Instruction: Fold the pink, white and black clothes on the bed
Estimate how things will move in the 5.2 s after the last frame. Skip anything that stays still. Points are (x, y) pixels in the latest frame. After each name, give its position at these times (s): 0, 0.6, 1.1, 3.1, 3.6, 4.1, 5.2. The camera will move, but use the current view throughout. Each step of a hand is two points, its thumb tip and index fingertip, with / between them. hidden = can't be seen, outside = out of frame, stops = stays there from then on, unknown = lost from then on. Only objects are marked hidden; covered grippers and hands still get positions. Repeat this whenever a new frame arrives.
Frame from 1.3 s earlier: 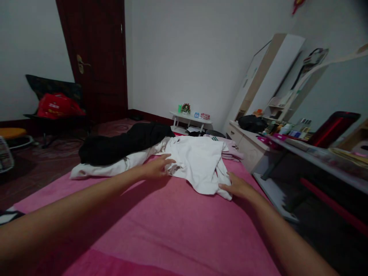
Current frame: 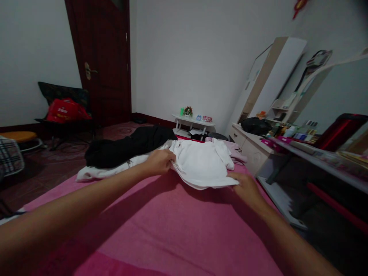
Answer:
white long-sleeved shirt: (202, 163) (193, 207) (191, 215) (199, 204) (196, 202) (192, 199) (190, 203)
left hand: (167, 163)/(172, 165) (143, 218)/(150, 232) (182, 173)/(187, 172) (175, 155)/(177, 154) (175, 156)/(177, 154) (174, 150)/(176, 148) (177, 157)/(177, 154)

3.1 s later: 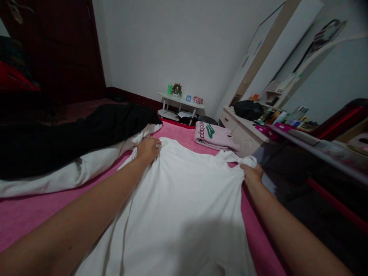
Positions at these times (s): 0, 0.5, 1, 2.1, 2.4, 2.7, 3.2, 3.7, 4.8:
white long-sleeved shirt: (187, 207) (183, 206) (178, 201) (176, 214) (179, 213) (177, 206) (179, 200) (178, 192) (179, 191)
left hand: (157, 147)/(160, 144) (157, 147)/(160, 144) (156, 140)/(159, 138) (160, 149)/(160, 145) (158, 152)/(161, 150) (156, 151)/(160, 146) (166, 139)/(169, 140) (146, 166)/(160, 168) unknown

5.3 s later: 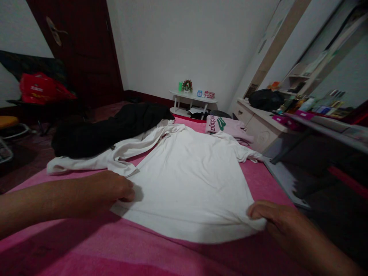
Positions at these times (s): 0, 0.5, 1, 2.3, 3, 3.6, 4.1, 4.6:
right hand: (264, 227)/(253, 228) (271, 250)/(258, 239) (215, 165)/(219, 155) (192, 144)/(190, 141) (193, 143)/(191, 140) (197, 142)/(197, 137) (219, 138)/(223, 134) unknown

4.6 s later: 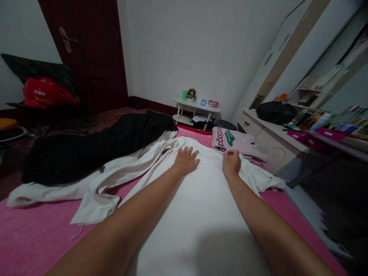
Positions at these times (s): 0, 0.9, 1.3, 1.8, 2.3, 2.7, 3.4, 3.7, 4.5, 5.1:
white long-sleeved shirt: (201, 199) (195, 205) (191, 206) (191, 207) (196, 211) (196, 206) (188, 210) (198, 215) (221, 205) (212, 193)
left hand: (199, 159)/(198, 151) (146, 223)/(152, 214) (113, 192)/(110, 191) (110, 172)/(109, 175) (184, 96)/(184, 98) (164, 184)/(169, 171) (112, 233)/(98, 232) (145, 236)/(127, 224) outside (205, 199)/(201, 178)

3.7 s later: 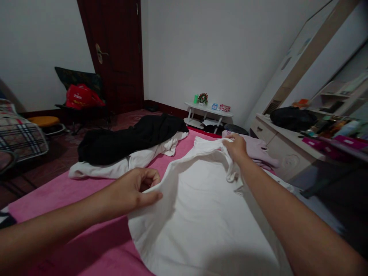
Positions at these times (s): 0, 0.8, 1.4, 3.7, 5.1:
white long-sleeved shirt: (204, 201) (225, 198) (219, 189) (222, 204) (214, 196)
left hand: (166, 199)/(153, 192) (223, 256)/(219, 261) (211, 191)/(208, 174) (208, 182)/(207, 169) (197, 174)/(202, 167)
right hand: (225, 142)/(225, 139) (240, 157)/(237, 155) (206, 147)/(206, 143) (271, 138)/(270, 136) (204, 151)/(203, 146)

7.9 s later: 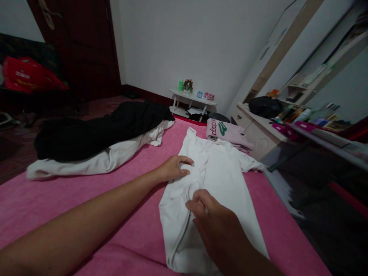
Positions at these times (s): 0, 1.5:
left hand: (189, 173)/(194, 164) (199, 184)/(203, 176)
right hand: (196, 213)/(186, 209) (211, 190)/(206, 190)

